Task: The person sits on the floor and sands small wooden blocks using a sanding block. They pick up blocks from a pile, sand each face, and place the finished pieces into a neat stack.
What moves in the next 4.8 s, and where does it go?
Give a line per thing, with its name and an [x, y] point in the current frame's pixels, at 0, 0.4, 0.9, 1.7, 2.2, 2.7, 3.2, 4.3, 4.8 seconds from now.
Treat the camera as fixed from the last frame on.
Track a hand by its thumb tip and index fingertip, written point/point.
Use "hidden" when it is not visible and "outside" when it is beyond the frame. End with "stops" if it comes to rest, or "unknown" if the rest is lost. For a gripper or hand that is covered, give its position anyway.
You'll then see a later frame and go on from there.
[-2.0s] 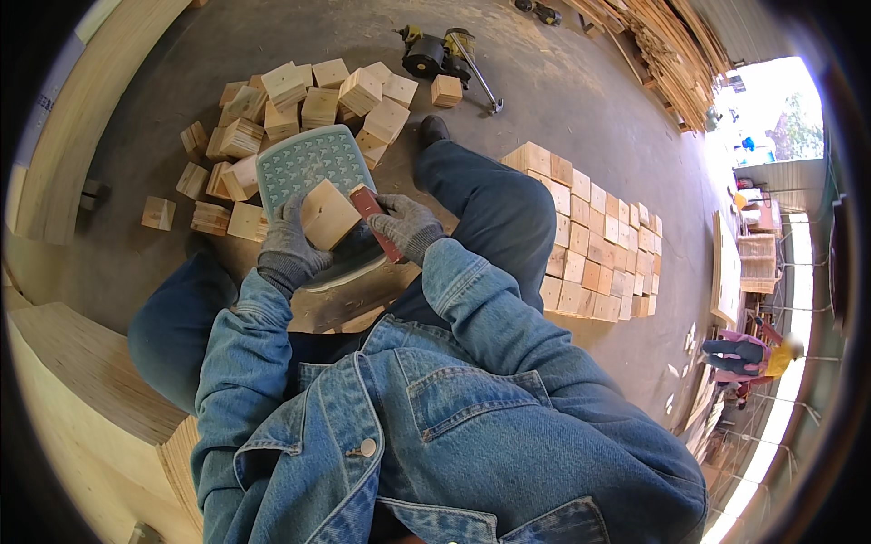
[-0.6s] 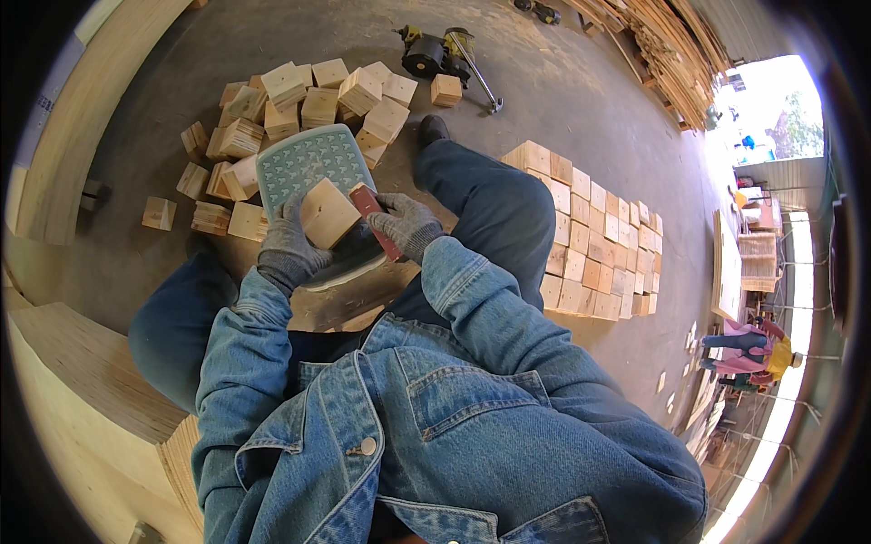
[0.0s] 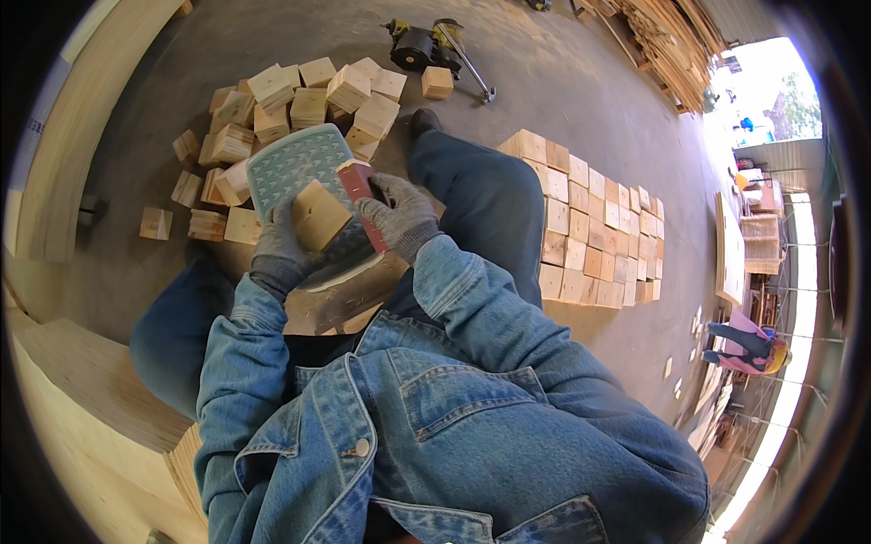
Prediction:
small wooden block: [318, 215] [310, 217] [299, 213] [306, 206] [312, 204] [318, 209] [308, 209] [300, 205] hidden
red sanding block: [365, 204] [348, 217] [338, 212] [348, 209] [364, 213] [363, 196] [345, 208] [336, 213] [335, 214]
left hand: [328, 256]/[291, 196] [324, 251]/[289, 195] [315, 244]/[274, 191] [320, 236]/[292, 190] [322, 235]/[296, 190] [322, 238]/[288, 187] [327, 241]/[285, 191] [331, 237]/[297, 187] [330, 228]/[308, 189]
right hand: [359, 206]/[371, 180] [342, 221]/[354, 193] [332, 223]/[344, 195] [345, 227]/[355, 198] [361, 218]/[375, 190] [359, 187]/[364, 162] [343, 209]/[354, 182] [333, 217]/[342, 189] [331, 220]/[341, 192]

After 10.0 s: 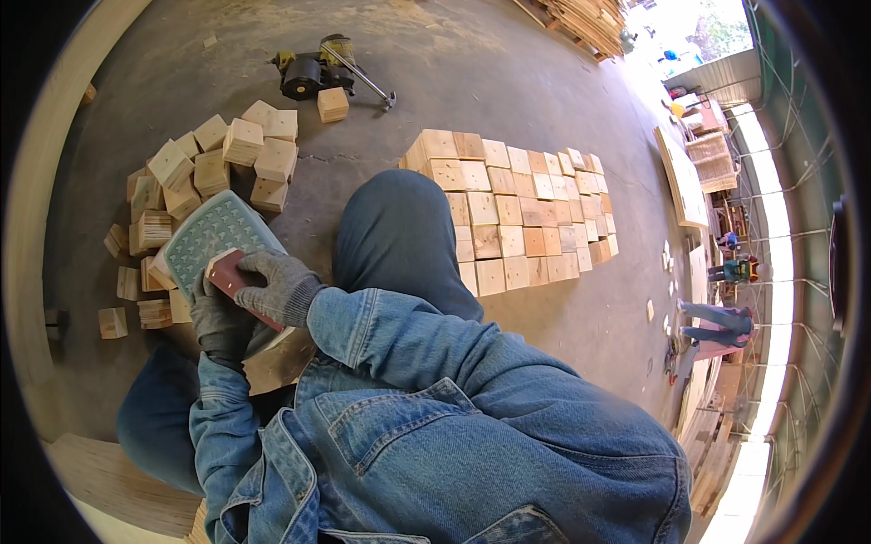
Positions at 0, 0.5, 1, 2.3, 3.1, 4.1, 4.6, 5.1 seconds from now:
small wooden block: hidden hidden [225, 280] [218, 281] [216, 275] [229, 300] [215, 276] [222, 263]
red sanding block: [242, 287] [243, 287] hidden [277, 253] [272, 263] [275, 260] [277, 259] [268, 272]
left hand: [256, 296]/[227, 262] [258, 298]/[226, 262] [263, 291]/[232, 259] [240, 305]/[190, 287] [218, 296]/[201, 295] [209, 291]/[197, 272] [213, 295]/[169, 274] [252, 293]/[199, 262]
right hand: [240, 299]/[246, 264] [239, 299]/[246, 265] [248, 296]/[250, 259] [267, 253]/[277, 226] [266, 261]/[274, 241] [266, 257]/[275, 238] [268, 256]/[278, 234] [271, 290]/[261, 254]

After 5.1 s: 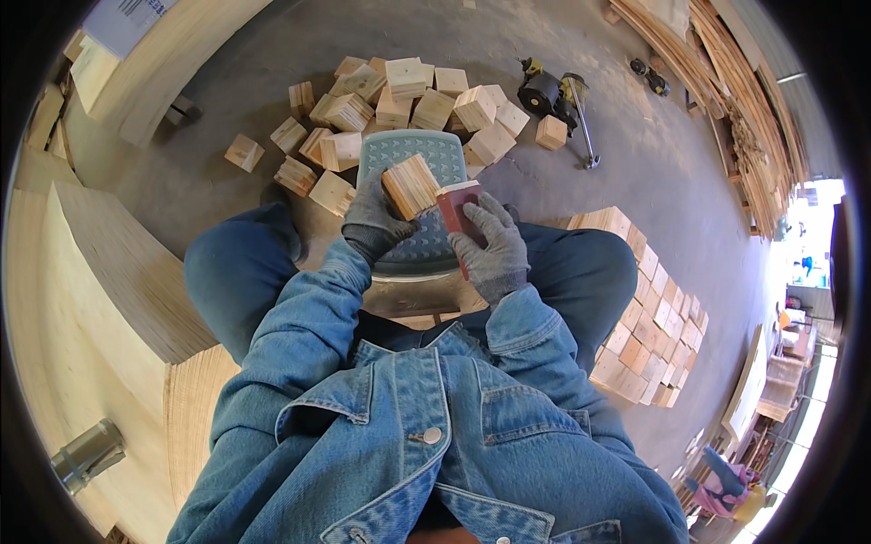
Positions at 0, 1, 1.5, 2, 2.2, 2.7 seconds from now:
small wooden block: [411, 186] [423, 184] [429, 183] [428, 187] [427, 189] [415, 197]
red sanding block: [464, 224] [410, 150] [445, 219] [409, 175] [442, 233] [412, 141]
left hand: [418, 229]/[388, 169] [432, 210]/[413, 173] [428, 206]/[408, 173] stops
right hand: [455, 239]/[469, 207] [397, 175]/[399, 144] [431, 249]/[432, 213] [399, 202]/[401, 168] [432, 261]/[429, 229] [400, 157]/[404, 129]

